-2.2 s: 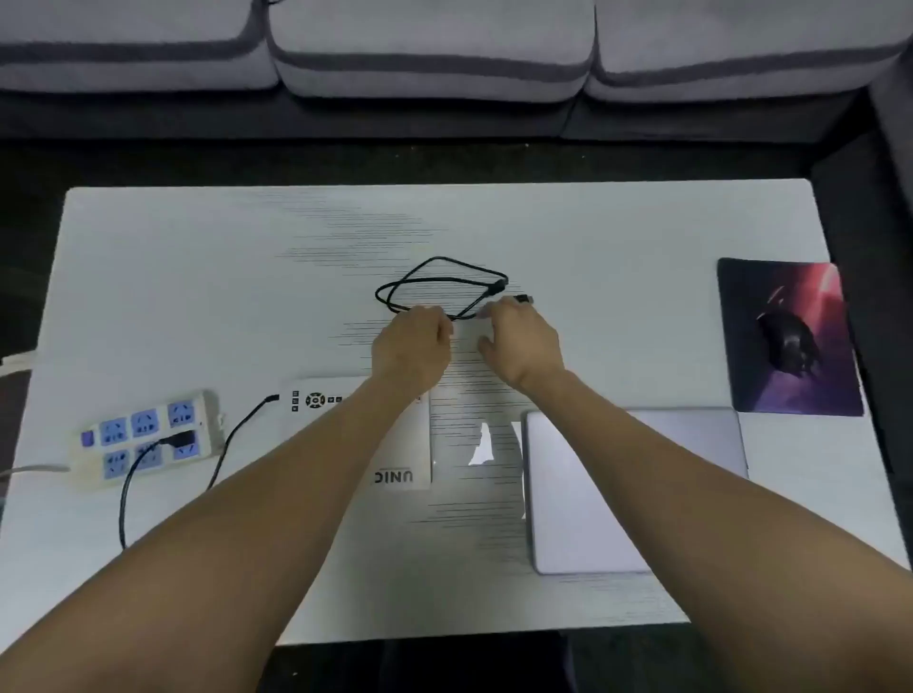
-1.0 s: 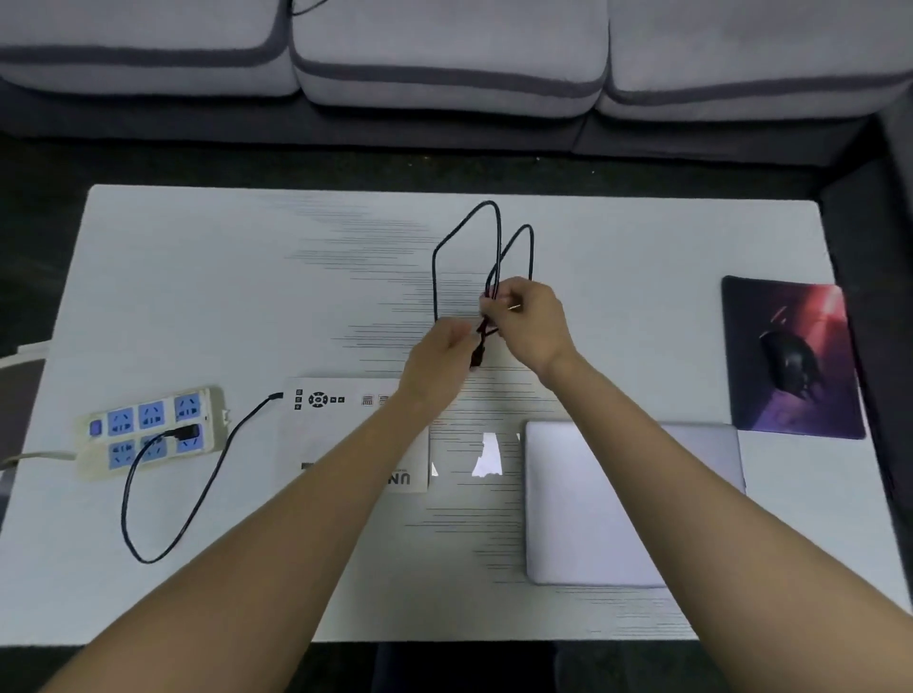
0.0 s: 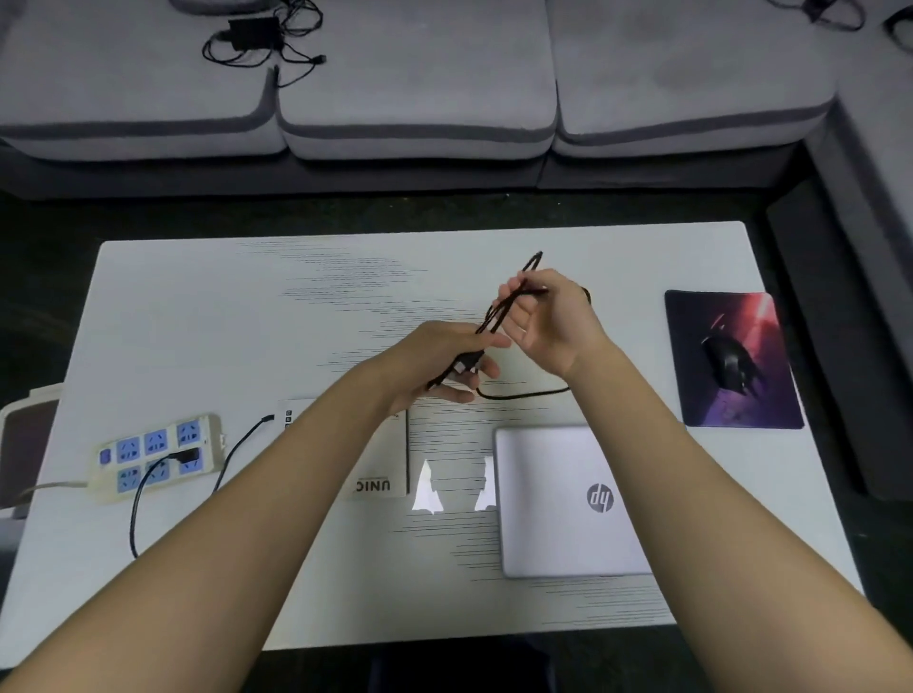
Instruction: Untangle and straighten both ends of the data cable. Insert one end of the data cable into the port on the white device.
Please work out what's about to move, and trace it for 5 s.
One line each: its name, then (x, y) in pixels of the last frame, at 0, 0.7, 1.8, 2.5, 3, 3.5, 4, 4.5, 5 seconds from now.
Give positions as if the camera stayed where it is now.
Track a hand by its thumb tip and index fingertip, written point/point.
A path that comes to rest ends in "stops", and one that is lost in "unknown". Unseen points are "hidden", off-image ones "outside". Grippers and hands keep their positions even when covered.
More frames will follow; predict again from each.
black data cable: (506, 304) (477, 381) (525, 410) (551, 413) (556, 424) (607, 446) (596, 448) (591, 450) (582, 450)
left hand: (506, 339)/(509, 352) (356, 312)/(360, 291) (497, 320)/(500, 346) (490, 337)/(500, 359) (440, 338)/(452, 351) (401, 390)/(391, 395) (413, 398)/(399, 398) (395, 393)/(388, 407) (382, 385)/(385, 402)
right hand: (525, 274)/(507, 279) (588, 292)/(589, 292) (569, 333)/(549, 317) (570, 329)/(569, 302) (442, 366)/(456, 349) (438, 417)/(434, 428) (426, 437)/(420, 449) (421, 436)/(412, 448) (403, 437)/(396, 449)

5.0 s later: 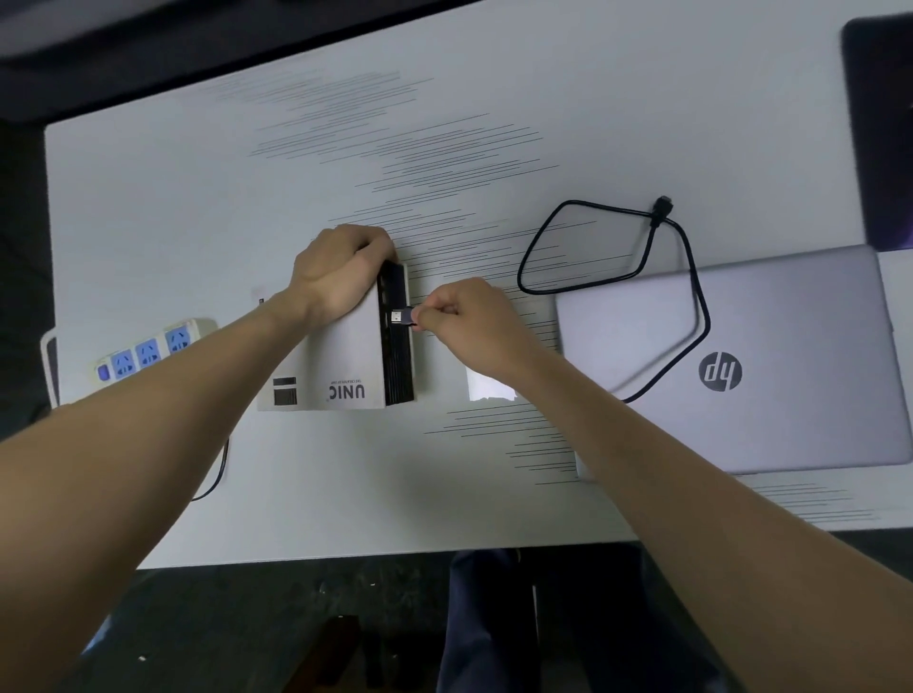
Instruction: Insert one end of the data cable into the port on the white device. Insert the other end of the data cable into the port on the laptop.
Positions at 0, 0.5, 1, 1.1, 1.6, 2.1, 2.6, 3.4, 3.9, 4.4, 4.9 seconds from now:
black data cable: (700, 297) (685, 296) (683, 291) (683, 292) (683, 288) (677, 292) (685, 272) (704, 293) (674, 334) (692, 199) (607, 191)
left hand: (382, 245)/(393, 271) (376, 241)/(389, 268) (377, 240)/(390, 267) (375, 239)/(385, 265) (379, 232)/(385, 262) (388, 226)/(390, 262) (394, 226)/(385, 268) (415, 227)/(398, 275) (441, 228)/(423, 250) (618, 345)/(598, 318) (509, 214)/(499, 231)
right hand: (416, 310)/(411, 330) (401, 308)/(399, 331) (404, 305)/(426, 326) (402, 303)/(428, 326) (412, 301)/(428, 323) (410, 304)/(420, 327) (427, 305)/(449, 329) (602, 217)/(607, 219) (619, 209)/(613, 224) outside outside

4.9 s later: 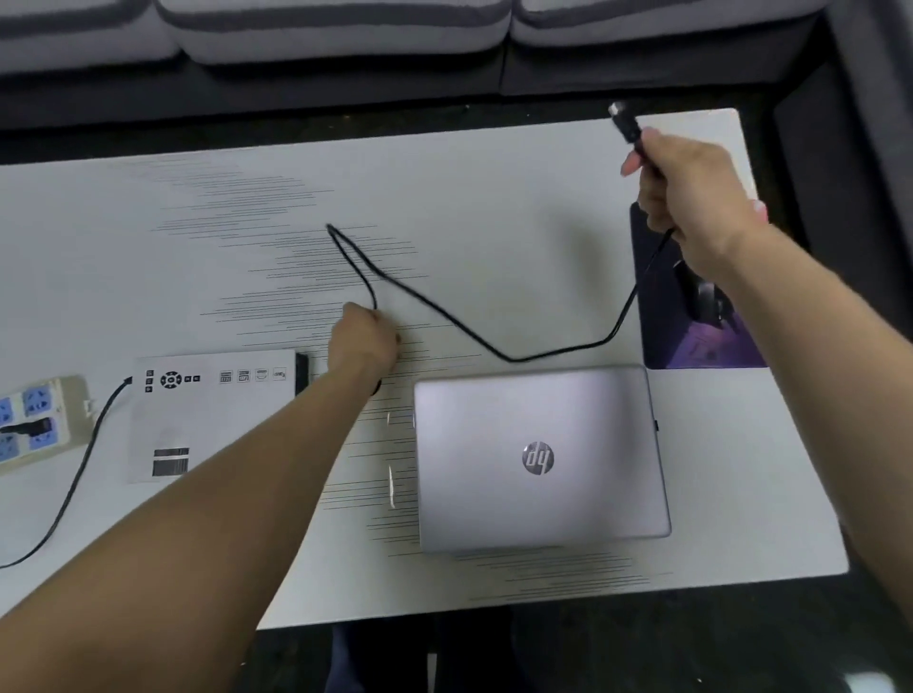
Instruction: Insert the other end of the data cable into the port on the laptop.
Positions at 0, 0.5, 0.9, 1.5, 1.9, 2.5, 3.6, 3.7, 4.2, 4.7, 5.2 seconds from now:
black data cable: (442, 314) (437, 348) (435, 370) (484, 338) (538, 301) (584, 309) (605, 344) (603, 347) (605, 355) stops
left hand: (377, 315)/(373, 326) (342, 327)/(343, 334) (370, 341)/(372, 345) (520, 344)/(528, 353) (556, 294)/(576, 297) (614, 306)/(616, 323) (643, 360)/(615, 357) (643, 355)/(613, 354) (651, 353)/(631, 355) (646, 348)/(626, 362) (645, 344)/(627, 364)
right hand: (654, 129)/(633, 170) (570, 265)/(561, 292) (557, 280)/(544, 293) (632, 261)/(615, 268) (688, 367)/(687, 360) (710, 388)/(680, 379) (715, 396)/(682, 384) (708, 399)/(680, 388) (708, 404)/(679, 390) (706, 408)/(678, 395) (701, 405)/(684, 397)

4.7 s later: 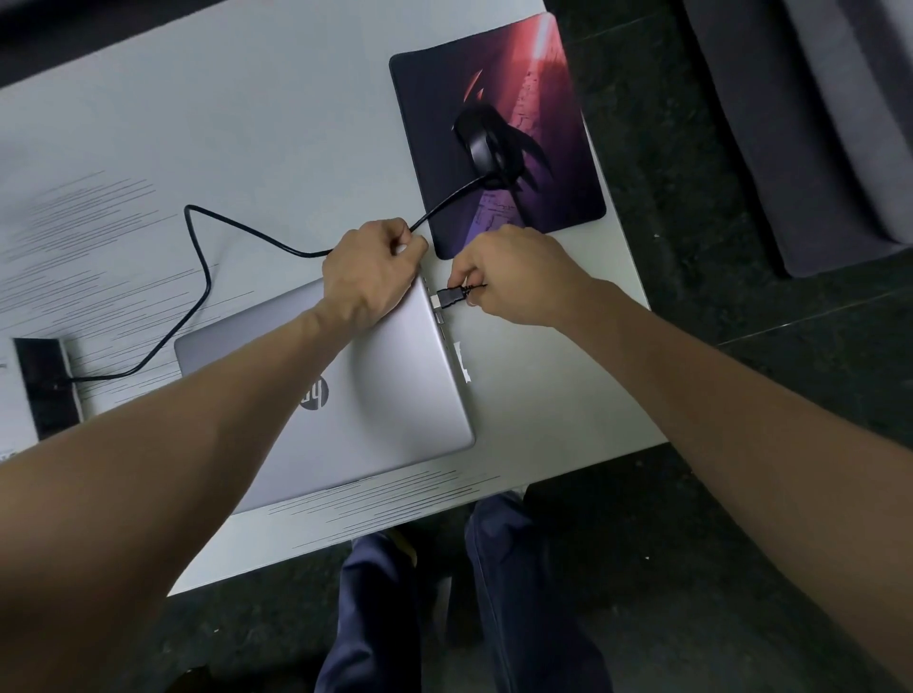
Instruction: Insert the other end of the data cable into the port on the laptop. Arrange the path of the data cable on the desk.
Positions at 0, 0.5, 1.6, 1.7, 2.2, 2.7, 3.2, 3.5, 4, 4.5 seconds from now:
black data cable: (310, 254) (308, 257) (309, 264) (310, 262) (305, 261) (300, 274) (293, 276) (281, 275) (248, 215) (243, 167)
left hand: (409, 237)/(400, 260) (407, 233)/(400, 261) (413, 237)/(410, 263) (415, 235)/(412, 260) (429, 242)/(418, 264) (410, 276)/(405, 260) (338, 308)/(347, 303) (173, 230)/(201, 249) (120, 205)/(103, 154) (120, 220)/(119, 170)
right hand: (477, 291)/(448, 283) (468, 289)/(451, 284) (456, 294)/(453, 289) (452, 293)/(456, 291) (455, 297)/(459, 294) (458, 297)/(464, 292) (397, 285)/(403, 254) (282, 249)/(303, 258) (286, 221)/(294, 220) (311, 154)/(312, 150)

